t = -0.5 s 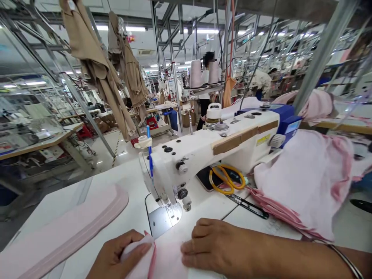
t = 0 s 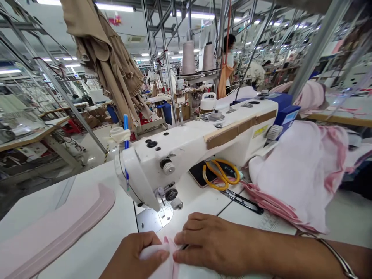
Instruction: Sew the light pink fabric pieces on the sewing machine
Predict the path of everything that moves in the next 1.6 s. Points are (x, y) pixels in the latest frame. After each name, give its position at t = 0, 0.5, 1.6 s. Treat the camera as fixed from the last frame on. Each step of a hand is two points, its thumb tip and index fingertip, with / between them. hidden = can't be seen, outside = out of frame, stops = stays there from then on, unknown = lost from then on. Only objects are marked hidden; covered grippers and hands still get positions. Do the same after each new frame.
left hand: (169, 248)/(155, 261) (172, 242)/(154, 253) (171, 240)/(156, 251)

